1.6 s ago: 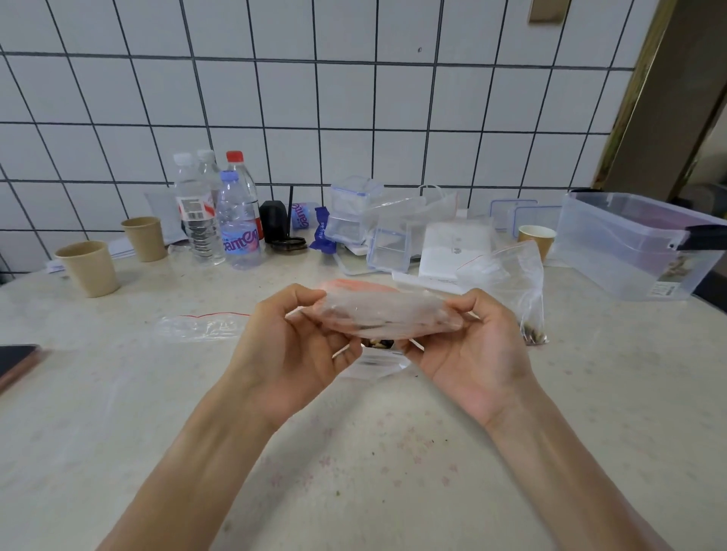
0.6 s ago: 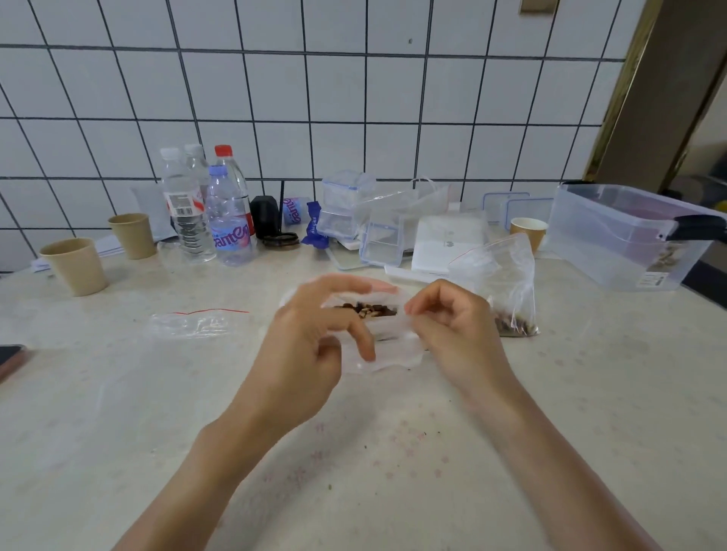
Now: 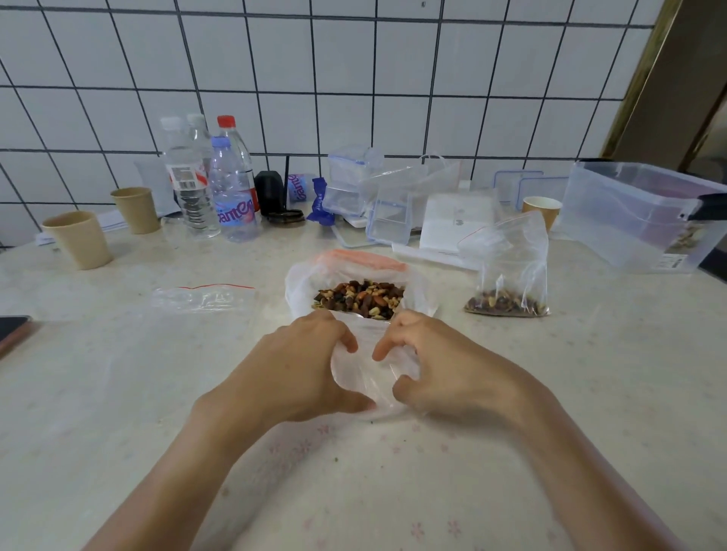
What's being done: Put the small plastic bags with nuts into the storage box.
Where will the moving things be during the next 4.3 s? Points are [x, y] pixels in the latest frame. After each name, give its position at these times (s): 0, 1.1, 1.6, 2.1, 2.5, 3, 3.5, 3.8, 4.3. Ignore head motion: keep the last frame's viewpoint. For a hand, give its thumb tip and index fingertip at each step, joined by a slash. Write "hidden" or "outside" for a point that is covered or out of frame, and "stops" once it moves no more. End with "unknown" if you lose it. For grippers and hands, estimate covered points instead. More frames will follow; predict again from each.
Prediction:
small clear zip bag: [375, 369] [373, 376] [373, 376] [373, 376] [373, 376] [373, 376] [373, 376] [373, 376] [378, 386]
metal spoon: hidden [420, 324] [372, 314] [383, 304] [384, 302] [395, 298] [403, 295] [410, 289] [429, 351]
left hand: [380, 406]/[358, 345] [323, 277]/[299, 278] [340, 322]/[304, 292] [321, 282]/[323, 282] [312, 276]/[322, 274] [314, 269]/[332, 264] [327, 277]/[298, 255] [326, 270]/[311, 269] [365, 343]/[354, 348]
right hand: [394, 381]/[368, 358] [431, 296]/[446, 302] [393, 309]/[388, 305] [408, 291]/[397, 298] [404, 291]/[393, 295] [417, 294]/[401, 293] [437, 288]/[419, 290] [446, 282]/[429, 284] [491, 335]/[471, 338]

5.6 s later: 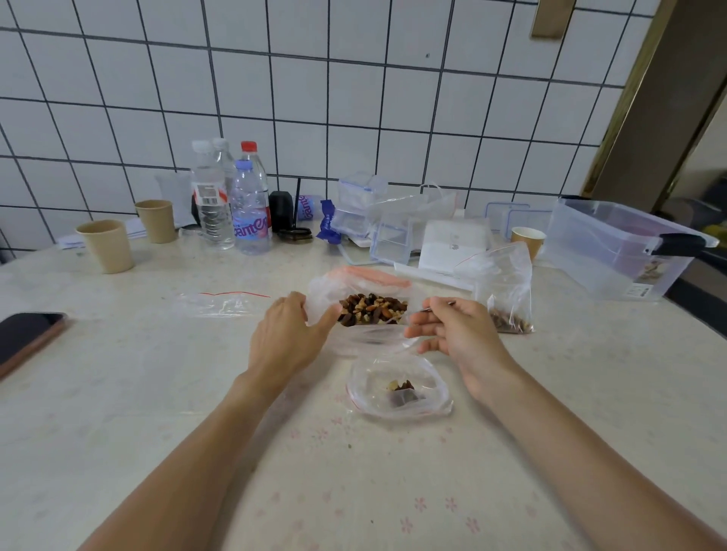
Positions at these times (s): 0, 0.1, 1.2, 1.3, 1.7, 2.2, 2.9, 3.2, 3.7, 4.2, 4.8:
metal spoon: [418, 314] [406, 319] [407, 304] [412, 300] [443, 317] [440, 375] [444, 352] [438, 320] [400, 314] [387, 316] [394, 306]
left hand: [335, 302]/[305, 317] [332, 303]/[311, 325] [334, 285]/[322, 294] [334, 288]/[310, 285] [360, 299]/[344, 312] [365, 352]/[364, 366] [355, 328]/[351, 343] [337, 281]/[302, 281] [346, 269]/[344, 280] [353, 273]/[355, 274] [356, 278]/[359, 274]
right hand: [433, 304]/[420, 309] [423, 310]/[409, 316] [436, 303]/[423, 303] [444, 299]/[430, 299] [493, 311]/[474, 313] [475, 365]/[458, 369] [487, 341]/[469, 346] [475, 313]/[461, 316] [418, 306]/[408, 310] [414, 309]/[404, 312] [417, 299]/[405, 302]

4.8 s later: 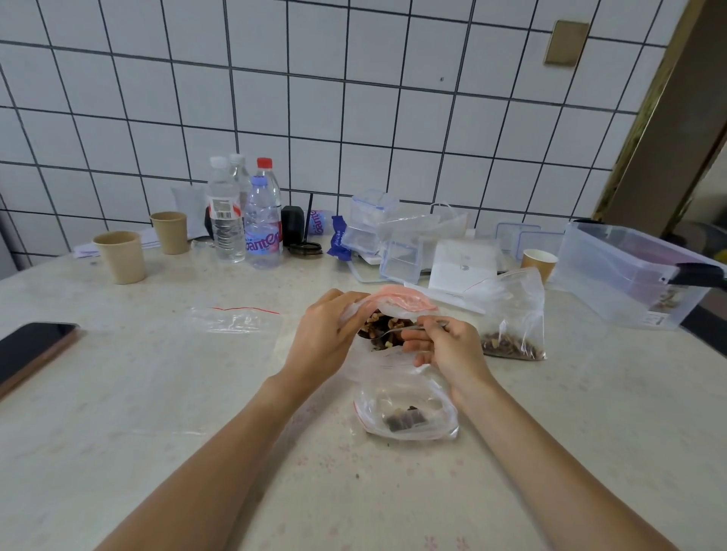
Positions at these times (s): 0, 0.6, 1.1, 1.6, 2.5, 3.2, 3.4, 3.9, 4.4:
metal spoon: [404, 328] [405, 331] [430, 327] [457, 382] [456, 360] [410, 344] [408, 341] [410, 338] [419, 333]
left hand: [368, 300]/[370, 295] [357, 291]/[361, 285] [355, 288]/[342, 279] [379, 359]/[363, 381] [353, 342]/[326, 375] [352, 356]/[343, 330] [354, 356]/[347, 327] [350, 345]/[345, 320] [339, 326]/[328, 304]
right hand: [428, 322]/[415, 325] [426, 332]/[415, 328] [458, 327]/[443, 326] [512, 369]/[492, 373] [502, 352]/[484, 354] [433, 330]/[419, 341] [438, 328]/[421, 336] [431, 328]/[417, 337] [444, 327]/[431, 329]

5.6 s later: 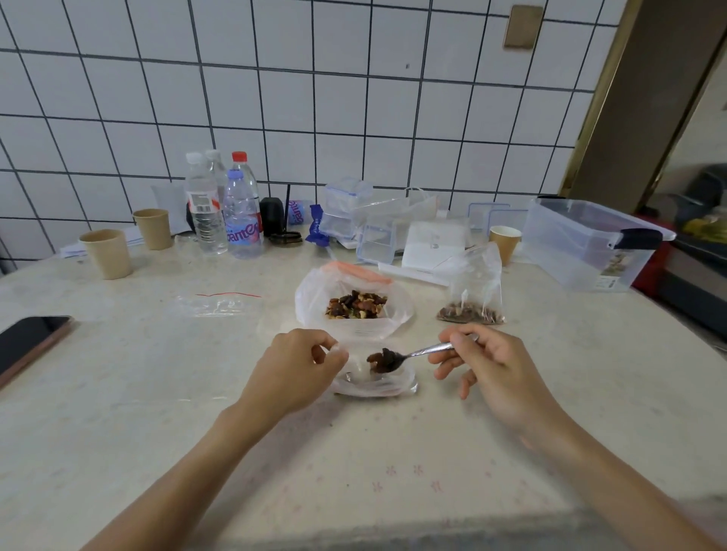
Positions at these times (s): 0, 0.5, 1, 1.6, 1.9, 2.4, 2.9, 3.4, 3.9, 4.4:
metal spoon: [423, 351] [414, 361] [409, 311] [379, 309] [375, 306] [382, 308] [396, 291] [409, 341] [381, 366] [408, 314]
left hand: [344, 344]/[341, 361] [343, 340]/[337, 355] [323, 297]/[287, 317] [327, 296]/[323, 297] [332, 296]/[328, 296] [311, 291]/[322, 287] [321, 290]/[295, 278] [345, 326]/[329, 358] [338, 333]/[346, 345] [308, 292]/[296, 324]
right hand: [456, 335]/[441, 341] [434, 367]/[424, 365] [443, 299]/[428, 304] [394, 296]/[382, 307] [392, 297]/[380, 301] [402, 302]/[389, 304] [433, 285]/[418, 288] [453, 322]/[434, 332] [410, 366]/[392, 362] [451, 300]/[433, 310]

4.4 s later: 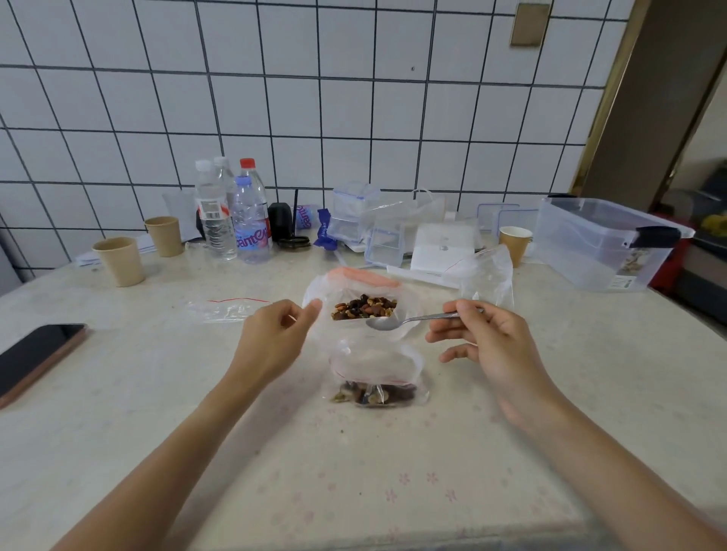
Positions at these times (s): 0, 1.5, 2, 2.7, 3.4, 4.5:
metal spoon: [418, 318] [380, 310] [393, 309] [424, 315] [423, 367] [394, 304]
left hand: [317, 297]/[306, 329] [325, 287]/[321, 313] [322, 280]/[313, 288] [348, 314]/[335, 344] [348, 334]/[348, 342] [326, 290]/[315, 295]
right hand: [462, 303]/[443, 313] [396, 302]/[386, 304] [413, 303]/[401, 305] [463, 302]/[449, 307] [446, 377]/[440, 372] [405, 286]/[397, 297]

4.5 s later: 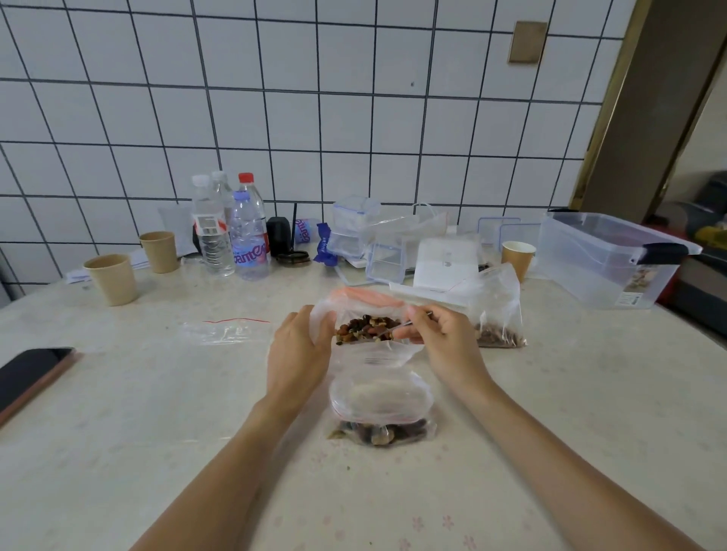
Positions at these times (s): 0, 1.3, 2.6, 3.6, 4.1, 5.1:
metal spoon: [400, 326] [386, 329] [432, 374] [419, 348] [401, 338] [381, 335]
left hand: [329, 310]/[316, 315] [345, 308]/[348, 312] [361, 364]/[351, 391] [324, 333]/[312, 362] [344, 324]/[332, 331] [339, 322]/[332, 344]
right hand: [411, 307]/[403, 318] [409, 319]/[398, 323] [479, 356]/[465, 363] [470, 337]/[454, 343] [415, 316]/[408, 336] [399, 322]/[395, 329]

